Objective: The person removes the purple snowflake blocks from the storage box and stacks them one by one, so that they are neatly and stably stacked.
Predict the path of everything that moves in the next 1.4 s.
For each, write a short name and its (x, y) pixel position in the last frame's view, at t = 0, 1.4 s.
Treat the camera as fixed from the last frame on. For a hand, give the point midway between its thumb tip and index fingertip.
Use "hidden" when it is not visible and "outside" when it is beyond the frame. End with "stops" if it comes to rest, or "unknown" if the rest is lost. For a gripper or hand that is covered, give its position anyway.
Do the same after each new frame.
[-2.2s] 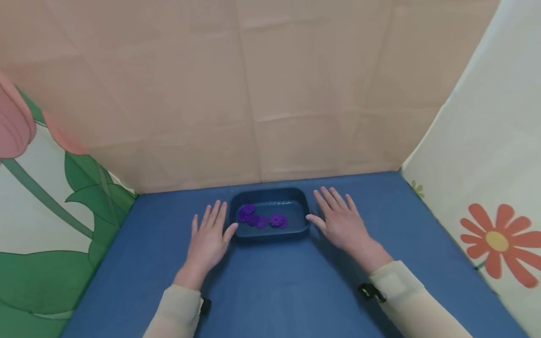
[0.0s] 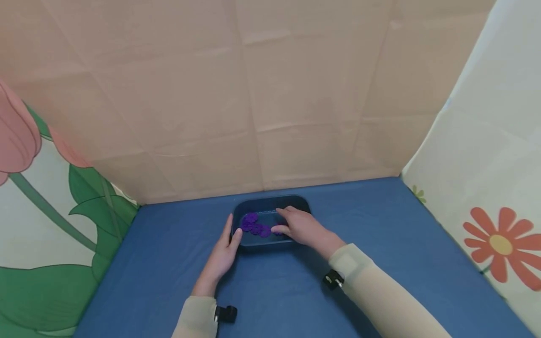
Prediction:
right hand: (284, 220) (276, 234)

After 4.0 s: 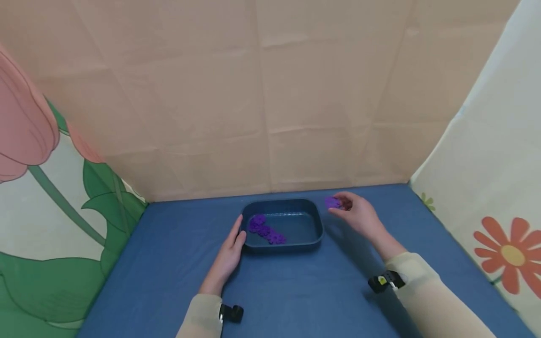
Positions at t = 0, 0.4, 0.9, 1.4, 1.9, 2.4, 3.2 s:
purple snowflake block: (332, 203) (346, 206) (349, 213) (348, 220) stops
right hand: (342, 204) (356, 208) (359, 214) (358, 219) (358, 220) (359, 220) (357, 211)

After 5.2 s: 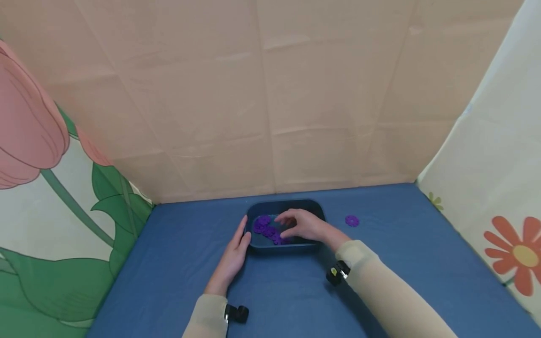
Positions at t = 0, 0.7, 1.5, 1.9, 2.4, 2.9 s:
purple snowflake block: (280, 239) (280, 238) (280, 238) (281, 235) (281, 227) (282, 218)
right hand: (288, 228) (288, 236) (289, 240) (290, 236) (290, 228) (291, 220)

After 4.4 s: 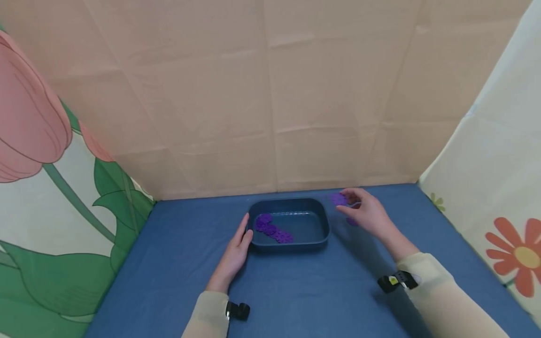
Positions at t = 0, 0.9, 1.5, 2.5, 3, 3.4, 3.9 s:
purple snowflake block: (339, 200) (356, 215) (354, 219) stops
right hand: (349, 200) (366, 215) (365, 220) (366, 216) (337, 206) (314, 212) (294, 218)

